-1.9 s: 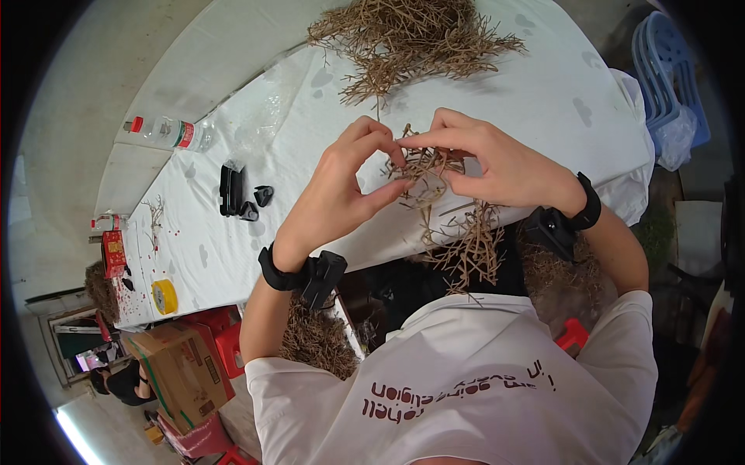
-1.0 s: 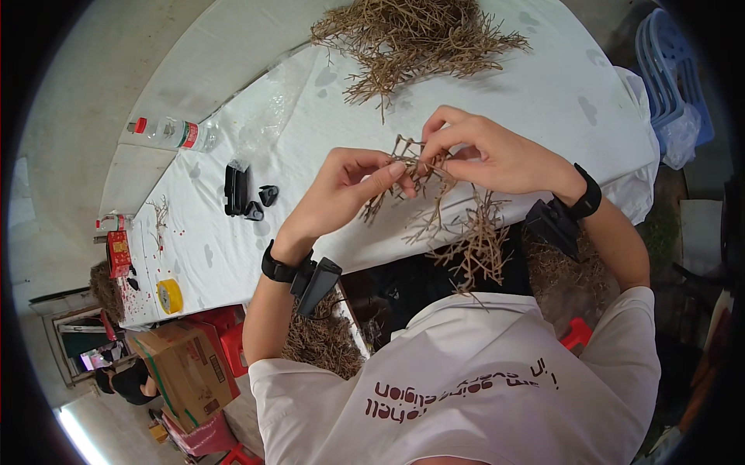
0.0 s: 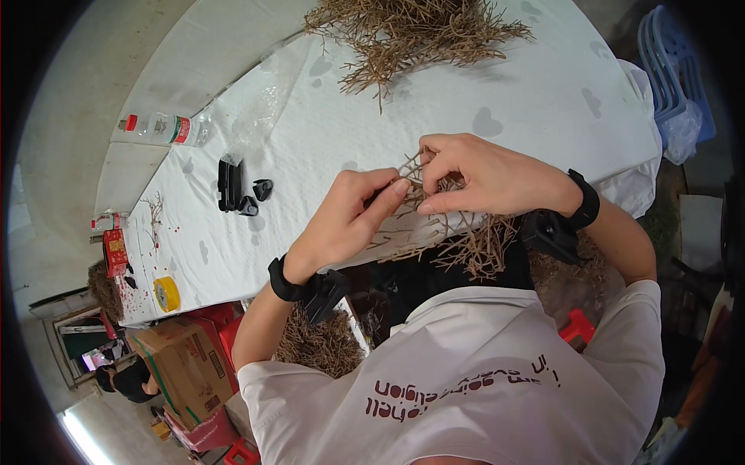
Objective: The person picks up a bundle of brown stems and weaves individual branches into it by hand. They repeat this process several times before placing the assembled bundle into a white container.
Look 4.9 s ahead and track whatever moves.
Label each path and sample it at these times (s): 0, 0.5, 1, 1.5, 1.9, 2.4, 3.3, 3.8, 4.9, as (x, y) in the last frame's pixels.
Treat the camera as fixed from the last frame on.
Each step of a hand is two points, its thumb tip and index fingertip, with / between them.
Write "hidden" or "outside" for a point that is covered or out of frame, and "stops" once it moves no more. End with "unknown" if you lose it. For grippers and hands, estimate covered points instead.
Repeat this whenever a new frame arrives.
branching brown stem cluster: (456, 221) (483, 188) (464, 199) (441, 208) (443, 211) (506, 115) (462, 124) (458, 119) (445, 125)
bundle of aligned brown stems: hidden hidden hidden hidden (393, 188) (261, 148) (377, 108) (342, 119) (362, 126)
left hand: (405, 187)/(391, 203) (298, 200)/(281, 218) (424, 184)/(398, 171) (407, 187)/(391, 167) (390, 189)/(368, 190) (311, 147)/(270, 163) (428, 116)/(412, 107) (399, 118)/(367, 134) (408, 126)/(380, 134)
right hand: (429, 211)/(446, 198) (463, 134)/(473, 129) (417, 156)/(440, 169) (411, 163)/(432, 168) (426, 168)/(436, 162) (528, 91)/(541, 90) (492, 133)/(476, 115) (487, 117)/(449, 91) (441, 129)/(451, 121)

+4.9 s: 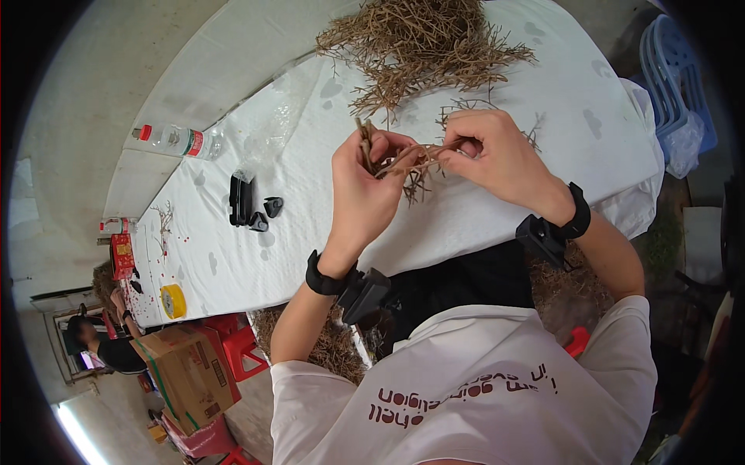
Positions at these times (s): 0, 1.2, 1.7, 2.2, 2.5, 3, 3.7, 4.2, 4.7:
branching brown stem cluster: (448, 151) (473, 177) (520, 195) (476, 177) (478, 185) (481, 198) (481, 200) (476, 221) (496, 224)
bundle of aligned brown stems: (370, 151) (389, 214) (272, 190) (345, 179) (396, 176) (342, 174) (391, 177) (375, 180) (377, 226)
left hand: (413, 152)/(387, 159) (384, 218)/(384, 206) (283, 185)/(275, 194) (396, 196)/(363, 187) (438, 194)/(402, 171) (433, 190)/(414, 164) (423, 168)/(417, 179) (411, 181)/(402, 187) (401, 247)/(394, 244)
right hand: (445, 155)/(454, 147) (459, 208)/(455, 207) (514, 208)/(511, 209) (446, 163)/(444, 163) (441, 174)/(427, 151) (434, 175)/(421, 145) (432, 191)/(427, 183) (412, 205)/(419, 220) (467, 243)/(498, 228)

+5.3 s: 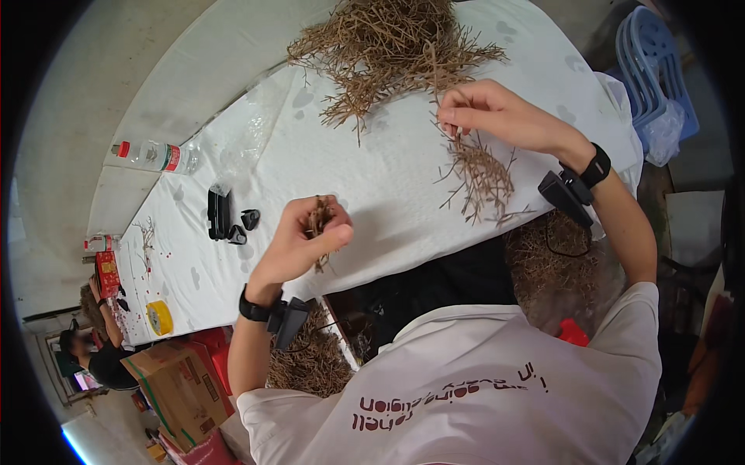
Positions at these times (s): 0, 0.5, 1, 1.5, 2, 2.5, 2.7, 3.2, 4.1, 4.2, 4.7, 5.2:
branching brown stem cluster: (480, 172) (470, 182) (461, 170) (444, 126) (426, 170) (409, 174) (419, 159) (417, 169) (420, 175) (419, 174) (418, 192) (411, 195)
bundle of aligned brown stems: (318, 221) (334, 174) (399, 196) (347, 184) (347, 200) (338, 226) (330, 231) (238, 225) (331, 180) (337, 185) (355, 196) (364, 187)
left hand: (350, 232)/(334, 236) (382, 180)/(353, 191) (431, 207)/(417, 188) (366, 158)/(359, 159) (382, 167)/(376, 163) (346, 167)/(339, 167) (333, 176)/(326, 175) (289, 184)/(282, 172) (356, 163)/(363, 164) (366, 170)/(368, 174) (396, 210)/(395, 185) (396, 190)/(393, 183)
right hand: (444, 117)/(448, 132) (482, 106)/(476, 124) (475, 78)/(473, 109) (541, 57)/(525, 86) (451, 161)/(477, 129) (411, 209)/(394, 161) (406, 174)/(407, 151) (421, 175)/(421, 162) (414, 140)/(429, 140) (412, 138)/(428, 135) (404, 150)/(408, 167) (399, 169)/(401, 148)

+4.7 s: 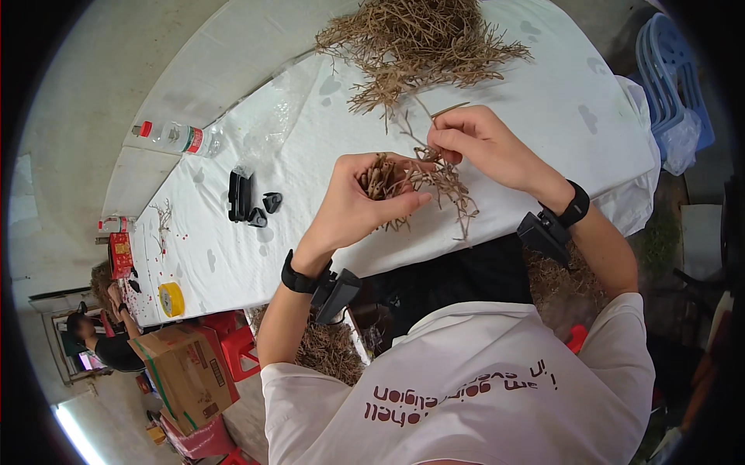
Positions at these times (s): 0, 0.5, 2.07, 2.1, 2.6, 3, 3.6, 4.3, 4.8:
branching brown stem cluster: (445, 180) (437, 184) (520, 174) (519, 179) (484, 191) (474, 203) (474, 213) (460, 206) (489, 250)
bundle of aligned brown stems: (382, 181) (391, 172) (316, 219) (314, 215) (418, 185) (412, 179) (371, 183) (390, 177) (404, 207)
left hand: (422, 196)/(421, 173) (423, 177)/(420, 170) (343, 219)/(347, 225) (338, 214)/(336, 225) (468, 201)/(445, 188) (454, 209)/(431, 198) (406, 193)/(401, 184) (421, 181)/(412, 178) (404, 211)/(408, 191)
right hand: (432, 138)/(435, 155) (427, 156)/(428, 137) (473, 161)/(492, 173) (471, 151)/(489, 166) (446, 144)/(435, 150) (433, 159)/(457, 162) (450, 198)/(466, 184) (451, 179)/(451, 160) (464, 214)/(459, 209)

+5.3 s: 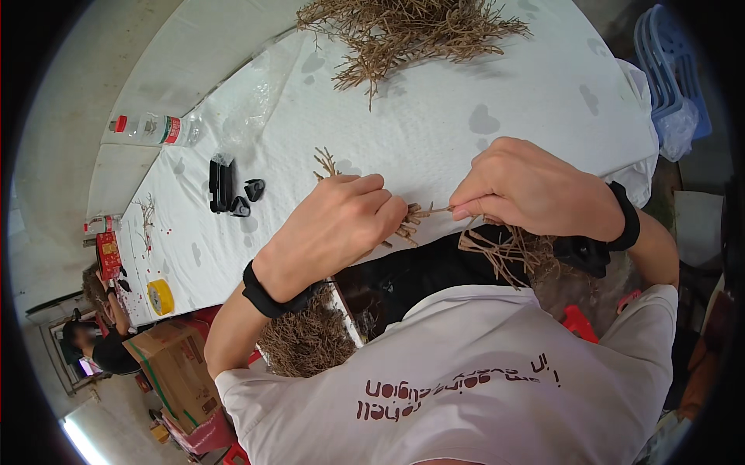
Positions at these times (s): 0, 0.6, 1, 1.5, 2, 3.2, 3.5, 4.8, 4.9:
branching brown stem cluster: (498, 242) (491, 185) (459, 169) (449, 167) (461, 183) (477, 163) (477, 171) (560, 117) (572, 132)
bundle of aligned brown stems: (402, 219) (325, 167) (335, 142) (390, 151) (396, 152) (370, 168) (430, 164) (369, 217) (366, 204)
left hand: (377, 226)/(380, 216) (348, 148)/(356, 155) (365, 121)/(365, 146) (437, 164)/(421, 159) (433, 169)/(413, 167) (418, 201)/(376, 170) (483, 198)/(437, 153) (388, 221)/(383, 224) (389, 201)/(384, 208)
right hand: (464, 207)/(464, 203) (477, 131)/(462, 126) (458, 142)/(460, 121) (435, 148)/(450, 135) (438, 172)/(455, 165) (459, 133)/(465, 145) (456, 131)/(459, 144) (545, 67)/(552, 86) (562, 69)/(561, 87)

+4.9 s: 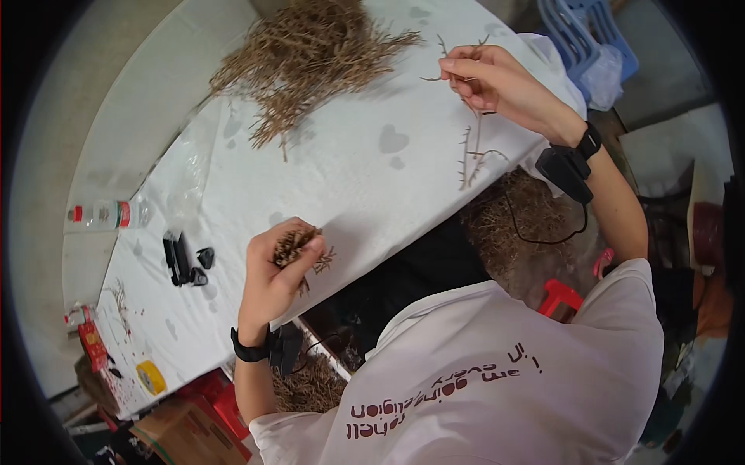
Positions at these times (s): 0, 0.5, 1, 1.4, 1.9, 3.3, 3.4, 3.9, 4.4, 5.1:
bundle of aligned brown stems: (299, 249) (301, 230) (245, 282) (186, 422) (288, 450) hidden hidden hidden hidden hidden
branching brown stem cluster: hidden hidden hidden hidden hidden hidden hidden (351, 68) (352, 3) (352, 103)
left hand: (318, 241)/(316, 248) (326, 217)/(324, 226) (265, 262)/(267, 269) (154, 422)/(167, 419) (276, 451)/(278, 448) (259, 431)/(268, 431) (246, 431)/(249, 436) (245, 320)/(237, 314) (318, 87)/(311, 58) (313, 104)/(320, 98)
right hand: (447, 66)/(452, 83) (609, 164)/(587, 155) (576, 165)/(576, 172) (529, 142)/(531, 153) (497, 125)/(503, 135) (470, 139)/(482, 146) (468, 132)/(480, 140) (376, 71)/(372, 53) outside outside

